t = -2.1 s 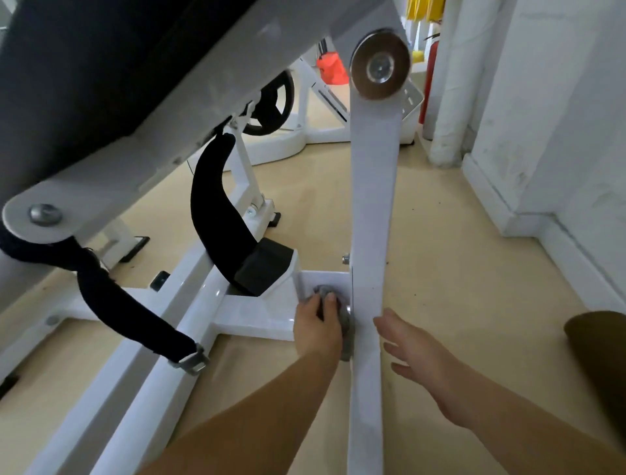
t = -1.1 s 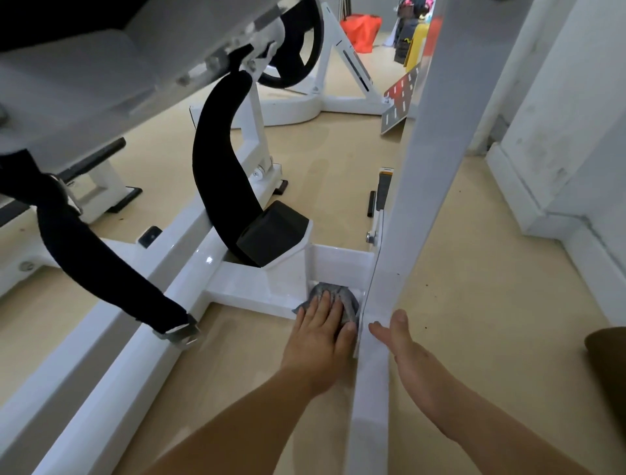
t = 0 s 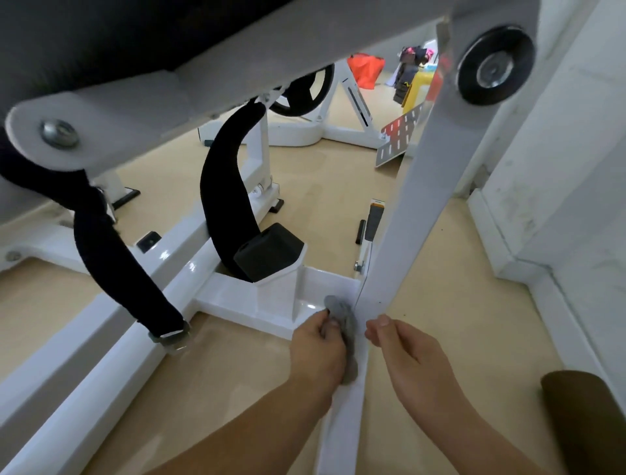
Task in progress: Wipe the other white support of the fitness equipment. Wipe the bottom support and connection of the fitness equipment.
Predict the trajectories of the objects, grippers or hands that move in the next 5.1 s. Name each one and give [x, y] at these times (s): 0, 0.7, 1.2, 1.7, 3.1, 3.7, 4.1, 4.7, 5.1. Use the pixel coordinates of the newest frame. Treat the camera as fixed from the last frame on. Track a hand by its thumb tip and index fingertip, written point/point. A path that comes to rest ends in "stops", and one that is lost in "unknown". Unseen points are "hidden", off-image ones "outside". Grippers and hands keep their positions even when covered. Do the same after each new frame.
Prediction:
gray cleaning cloth: [342, 331] [399, 214] [407, 223] [393, 253] [391, 161] [390, 353] [357, 416] [376, 441] [490, 403]
left hand: [328, 321]/[344, 330] [392, 168]/[417, 172] [392, 176]/[419, 168] [385, 233]/[404, 222] [399, 181]/[402, 156] [396, 334]/[390, 326] [360, 463]/[358, 409] [382, 441]/[385, 442] [472, 407]/[469, 382]
right hand: [380, 318]/[373, 341] [444, 186]/[469, 134] [453, 201]/[473, 147] [451, 205]/[474, 156] [437, 229]/[439, 188] [437, 309]/[423, 298] [409, 389]/[404, 413] [416, 385]/[410, 409] [495, 345]/[480, 369]

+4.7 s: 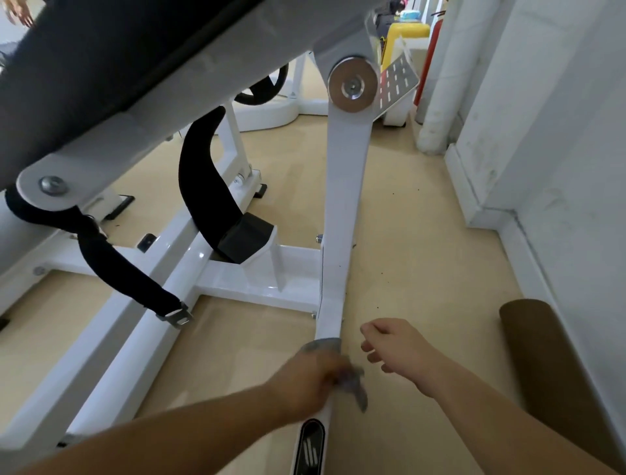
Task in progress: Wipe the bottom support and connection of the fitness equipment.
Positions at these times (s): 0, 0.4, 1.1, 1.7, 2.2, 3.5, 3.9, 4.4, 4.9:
gray cleaning cloth: [339, 370] [402, 328] hidden hidden hidden outside outside outside outside
left hand: [342, 369]/[347, 370] [389, 333]/[391, 316] unknown
right hand: [368, 327]/[367, 345] [405, 286]/[397, 306] unknown

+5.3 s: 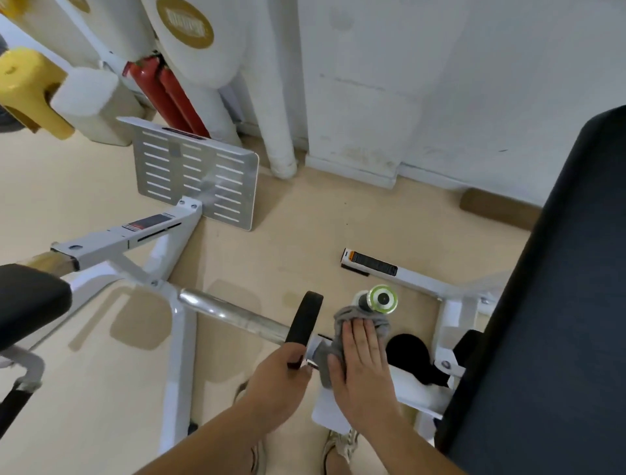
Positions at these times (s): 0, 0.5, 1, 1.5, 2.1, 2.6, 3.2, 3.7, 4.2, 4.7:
gray cleaning cloth: [352, 331] [354, 346] [352, 352] [359, 328] [360, 324] [334, 392] [341, 413] [409, 398] [393, 364] [404, 367]
left hand: [304, 368]/[310, 357] [271, 366]/[282, 354] [316, 353]/[317, 314] [317, 335]/[321, 307] [319, 332]/[321, 305] [318, 334]/[321, 306] [325, 333]/[322, 303] [367, 376]/[372, 336] stops
right hand: [336, 352]/[350, 319] [318, 370]/[350, 343] [318, 369]/[352, 346] [328, 340]/[363, 318] [333, 334]/[367, 314] [307, 396]/[353, 381] [332, 420]/[346, 403] [395, 401]/[416, 378] [371, 367]/[380, 358] [381, 382]/[395, 364]

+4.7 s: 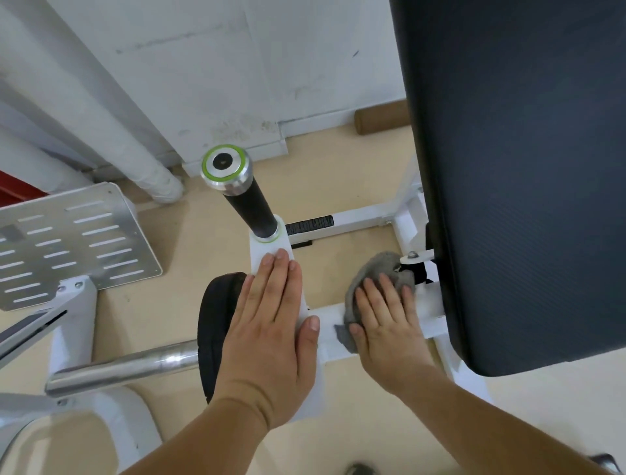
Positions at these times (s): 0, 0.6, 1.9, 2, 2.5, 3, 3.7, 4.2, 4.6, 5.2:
gray cleaning cloth: [372, 289] [328, 306] [337, 298] [338, 301] [337, 311] [334, 396] [263, 263] [272, 272] outside [357, 469]
left hand: [308, 314]/[291, 264] [306, 315]/[292, 265] [309, 314]/[291, 264] [309, 314]/[291, 264] [306, 314]/[291, 263] [278, 407]/[289, 324] [301, 313]/[291, 269] [297, 319]/[310, 285] outside [354, 430]/[365, 435]
right hand: [355, 321]/[362, 293] [326, 317]/[331, 308] [323, 328]/[337, 305] [341, 323]/[353, 297] [335, 335]/[340, 333] [369, 403]/[329, 388] [334, 307]/[316, 321] [366, 348]/[348, 361] [380, 460]/[362, 455] [364, 446]/[355, 435]

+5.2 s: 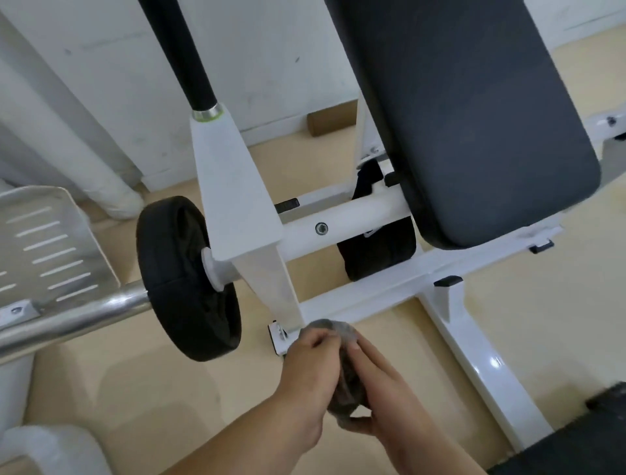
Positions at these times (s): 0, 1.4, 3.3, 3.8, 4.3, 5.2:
gray cleaning cloth: [344, 370] [270, 272] hidden hidden [292, 318] [262, 304]
left hand: [336, 334]/[348, 335] [234, 293]/[231, 261] unknown
right hand: [346, 335]/[336, 330] [257, 285]/[291, 227] unknown

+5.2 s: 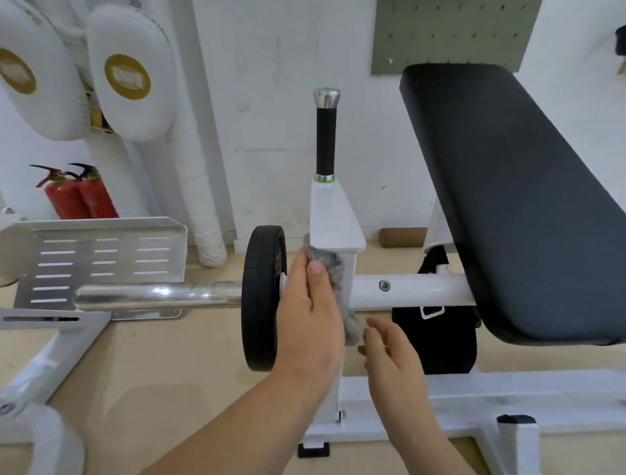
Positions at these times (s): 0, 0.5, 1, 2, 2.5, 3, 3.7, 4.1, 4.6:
gray cleaning cloth: [335, 289] [339, 302] [338, 319] [333, 425] [327, 419] [336, 412] [287, 435] [292, 408] [291, 420]
left hand: [314, 262]/[319, 233] [314, 265]/[304, 247] [324, 308]/[307, 285] [307, 375]/[333, 401] [312, 363]/[328, 380] [343, 424]/[344, 403] [288, 412]/[294, 412] [289, 407]/[295, 388] [302, 413]/[301, 389]
right hand: [370, 328]/[363, 315] [383, 325]/[364, 319] [365, 328]/[344, 319] [346, 366]/[329, 385] [349, 390]/[349, 383] [347, 391]/[353, 383] [339, 399]/[341, 385] [337, 413]/[347, 385] [337, 415]/[342, 382]

